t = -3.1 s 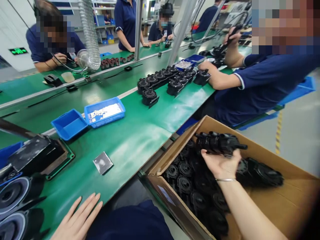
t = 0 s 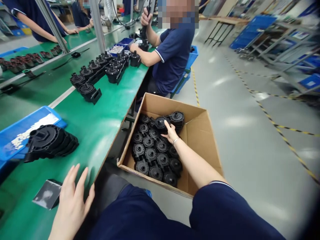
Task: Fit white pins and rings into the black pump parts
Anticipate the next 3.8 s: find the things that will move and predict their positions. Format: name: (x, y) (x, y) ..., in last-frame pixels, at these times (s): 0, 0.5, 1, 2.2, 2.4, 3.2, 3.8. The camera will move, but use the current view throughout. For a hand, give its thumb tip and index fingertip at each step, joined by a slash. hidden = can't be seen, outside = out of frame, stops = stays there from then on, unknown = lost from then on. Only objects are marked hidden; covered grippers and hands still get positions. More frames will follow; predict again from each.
taller stack of black pump covers: (162, 125) (162, 121) (166, 122) (181, 113) (176, 113) (81, 116) (68, 119)
right hand: (164, 121)/(167, 121) (167, 118)/(165, 119) (173, 118)/(169, 119) (195, 113)/(182, 109) (190, 112)/(177, 109) (86, 101)/(83, 114) (68, 103)/(69, 111)

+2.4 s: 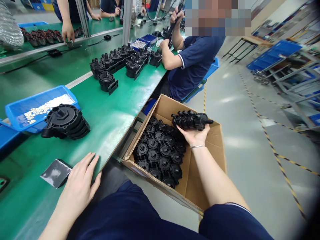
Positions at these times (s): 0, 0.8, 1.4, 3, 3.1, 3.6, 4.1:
taller stack of black pump covers: (191, 120) (103, 102) (90, 102) stops
left hand: (100, 173)/(98, 157) (99, 174)/(98, 157) (97, 175)/(98, 157) (96, 175)/(98, 158) (97, 175)/(98, 158) (91, 172)/(88, 157) (69, 125)/(50, 111)
right hand: (207, 122)/(193, 116) (111, 88)/(104, 100) (92, 86)/(90, 95) unknown

